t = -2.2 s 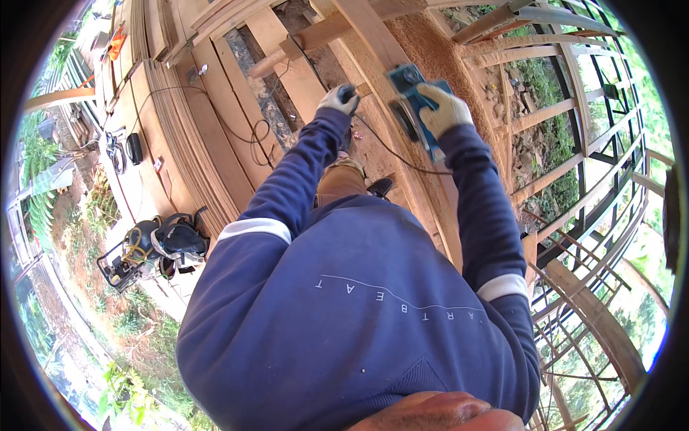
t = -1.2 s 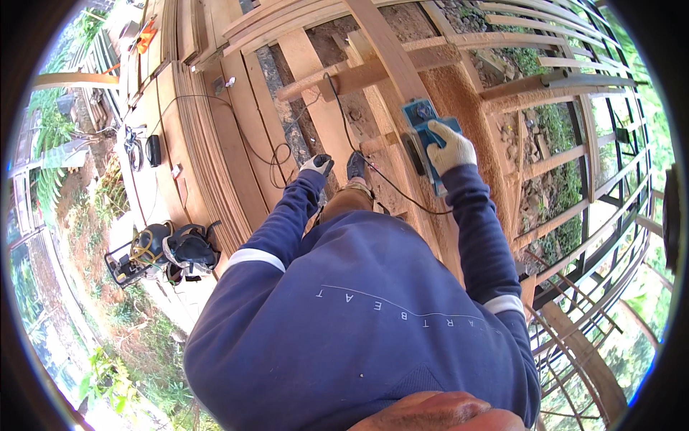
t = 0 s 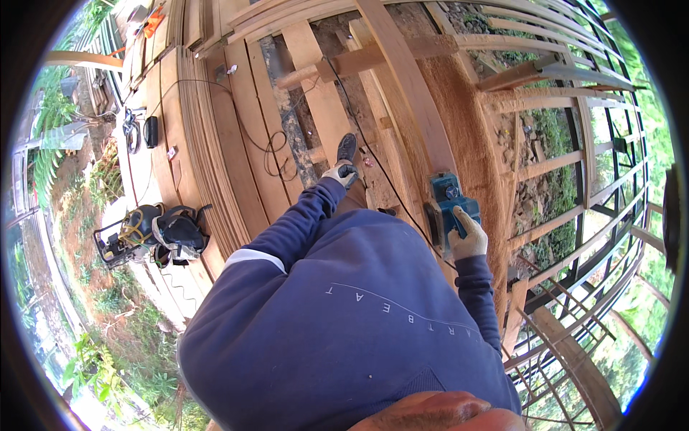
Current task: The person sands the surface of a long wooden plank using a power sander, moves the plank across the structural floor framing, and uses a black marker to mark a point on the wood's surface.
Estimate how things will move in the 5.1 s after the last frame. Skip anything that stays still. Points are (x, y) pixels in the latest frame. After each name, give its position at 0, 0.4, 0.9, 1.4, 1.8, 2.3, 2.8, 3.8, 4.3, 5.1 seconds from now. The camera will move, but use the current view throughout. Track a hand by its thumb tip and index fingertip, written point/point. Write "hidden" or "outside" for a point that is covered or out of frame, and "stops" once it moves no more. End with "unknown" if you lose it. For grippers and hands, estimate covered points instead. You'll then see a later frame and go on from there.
blue electric power sander: (452, 212) (414, 102) (376, 28) (435, 137) (448, 176) (393, 52) (408, 74) (419, 112) (448, 183) (401, 321)
long wooden plank: (426, 121) (426, 121) (426, 121) (426, 121) (426, 121) (426, 121) (426, 121) (426, 121) (426, 121) (439, 167)
left hand: (357, 175)/(355, 171) (343, 142)/(340, 140) (291, 126)/(288, 126) (338, 144)/(336, 141) (340, 149)/(339, 147) (392, 31)/(382, 20) (409, 58)/(392, 41) (347, 127)/(341, 113) (360, 122)/(358, 111) (433, 155)/(448, 141)
right hand: (458, 230)/(458, 209) (424, 104)/(420, 89) (381, 15)/(381, 7) (446, 145)/(443, 125) (456, 199)/(457, 177) (399, 43)/(396, 31) (409, 65)/(406, 49) (429, 129)/(426, 107) (453, 205)/(453, 180) (400, 342)/(413, 344)

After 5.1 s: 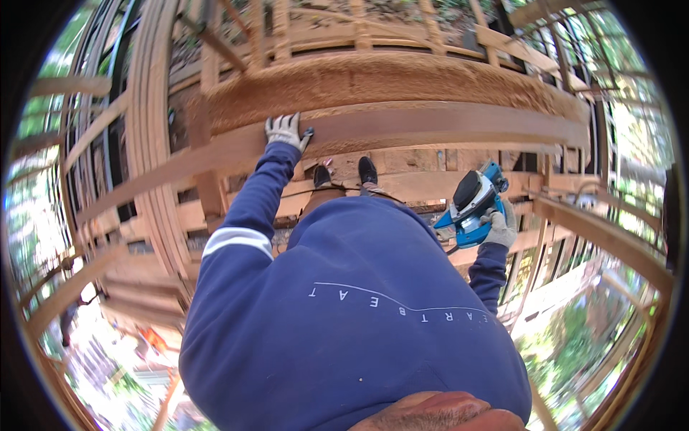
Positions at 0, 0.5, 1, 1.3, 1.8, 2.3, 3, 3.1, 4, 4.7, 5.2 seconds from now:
blue electric power sander: (474, 205) (427, 274) (455, 234) (455, 157) (461, 126) (503, 156) (491, 187) (486, 164) (479, 124) (459, 136) (508, 165)
long wooden plank: (318, 131) (353, 131) (373, 126) (381, 125) (372, 124) (368, 126) (375, 125) (372, 124) (359, 126) (363, 127) (368, 128)
left hand: (309, 130)/(295, 111) (309, 112)/(297, 116) (326, 123)/(315, 107) (341, 135)/(325, 109) (331, 140)/(317, 115) (334, 140)/(321, 115) (330, 137)/(315, 113) (330, 137)/(315, 113) (337, 140)/(324, 116) stops
right hand: (494, 214)/(503, 199) (438, 287)/(452, 282) (472, 237)/(484, 233) (466, 153)/(479, 148) (462, 116)/(474, 116) (517, 154)/(525, 157) (492, 183)/(501, 176) (490, 163)/(499, 156) (489, 115)/(495, 110) (466, 132)/(472, 125) (527, 167)/(534, 162)

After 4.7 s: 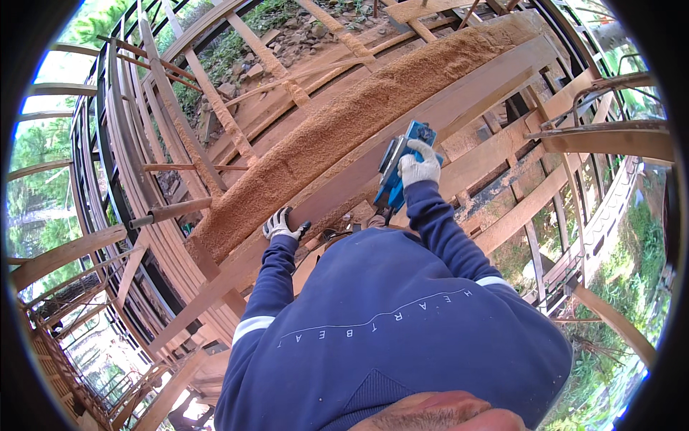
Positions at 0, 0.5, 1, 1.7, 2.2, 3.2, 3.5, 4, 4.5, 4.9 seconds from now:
blue electric power sander: (404, 164) (472, 157) (475, 227) (466, 252) (469, 247) (395, 183) (397, 196) (301, 237) (295, 258) (290, 273)
long wooden plank: (323, 200) (326, 199) (329, 193) (310, 204) (268, 250) (212, 322) stops
black power cord: (374, 229) (374, 229) hidden hidden hidden (270, 323) (259, 312) (275, 371) (360, 352) (367, 393)
left hand: (308, 225)/(288, 209) (310, 225)/(289, 207) (303, 232)/(285, 204) (304, 227)/(288, 196) (312, 224)/(293, 197) (311, 274)/(307, 280) (277, 273)/(282, 276) (271, 339)/(270, 336) (361, 331)/(357, 334) (364, 379)/(362, 380)
right hand: (409, 156)/(411, 144) (492, 147)/(498, 136) (492, 222)/(498, 211) (481, 255)/(491, 243) (481, 246)/(492, 229) (408, 187)/(390, 172) (406, 204)/(392, 189) (315, 251)/(298, 246) (293, 277)/(281, 282) (287, 298)/(279, 302)

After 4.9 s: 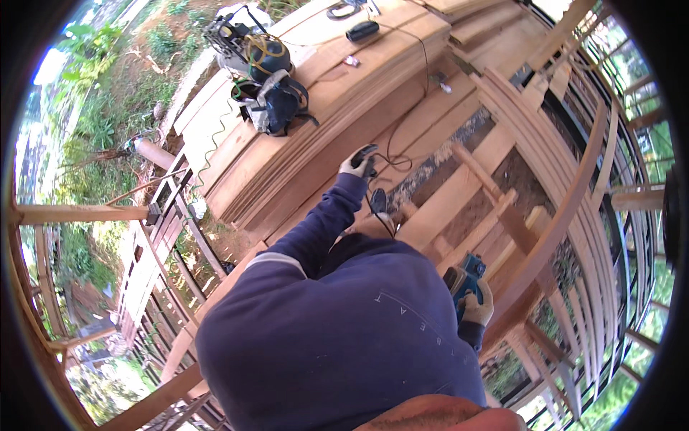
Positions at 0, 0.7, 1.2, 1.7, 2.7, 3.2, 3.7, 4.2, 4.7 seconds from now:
blue electric power sander: (465, 284) (475, 132) (455, 104) (443, 53) (383, 24) (380, 30) (377, 42) stops
black power cord: (371, 199) (392, 142) (426, 82) (442, 21) (385, 164) stops
left hand: (366, 157)/(367, 150) (390, 136)/(387, 126) (416, 84)/(413, 86) (443, 4)/(440, 5) (381, 10)/(378, 12) (368, 22)/(365, 26) (350, 61)/(346, 65) (334, 58)/(330, 61) (404, 50)/(403, 53)
right hand: (472, 293)/(479, 278) (492, 122)/(503, 110) (478, 80)/(478, 78) (468, 49)/(464, 48) (457, 123)/(454, 124) (457, 121)/(454, 123) (467, 111)/(465, 112) (453, 123)/(452, 127) (426, 150)/(426, 158)

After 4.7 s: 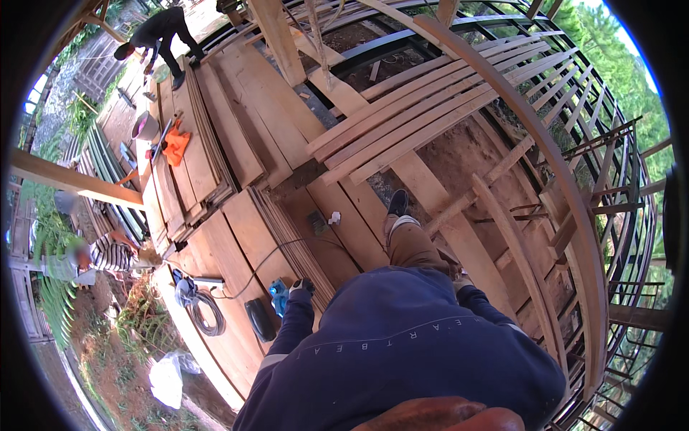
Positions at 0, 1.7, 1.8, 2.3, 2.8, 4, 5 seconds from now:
left hand: (305, 277)/(308, 278) (338, 71)/(333, 76) (357, 59)/(351, 63) (455, 127)/(452, 125) (465, 215)/(464, 214) (457, 289)/(460, 283) (400, 270)/(404, 270)
right hand: (446, 286)/(449, 285) (443, 80)/(446, 84) (425, 118)/(422, 124) (333, 212)/(331, 215) (316, 215)/(313, 215) (264, 320)/(258, 323) (338, 332)/(338, 333)

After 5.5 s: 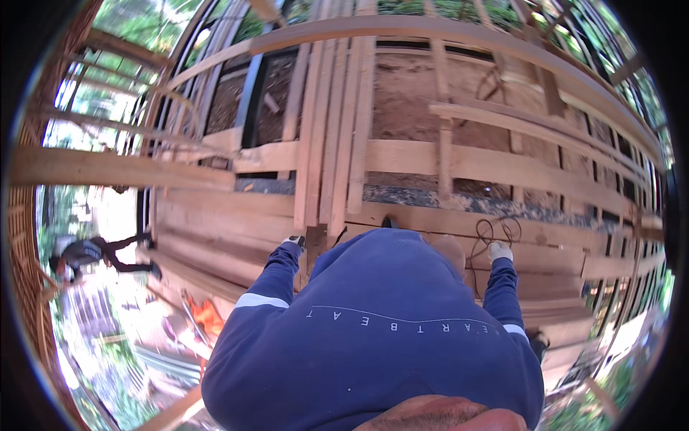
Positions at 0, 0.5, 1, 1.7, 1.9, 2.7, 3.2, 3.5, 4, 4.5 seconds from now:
long wooden plank: (517, 48) (517, 48) (517, 48) (479, 67) (498, 62) (492, 49) (490, 52) (489, 56) (485, 32) outside
left hand: (305, 237)/(304, 240) (320, 219)/(322, 222) (250, 82)/(246, 79) (291, 60)/(291, 66) (302, 54)/(301, 59) (306, 54)/(310, 56) (301, 52)/(306, 54) (291, 51)/(297, 53) (318, 35)/(330, 34) outside
right hand: (491, 244)/(491, 243) (445, 187)/(445, 190) (440, 135)/(440, 141) (346, 151)/(348, 162) (325, 162)/(327, 172) (323, 166)/(325, 175) (327, 162)/(328, 171) (323, 167)/(324, 175) (329, 121)/(334, 128) outside

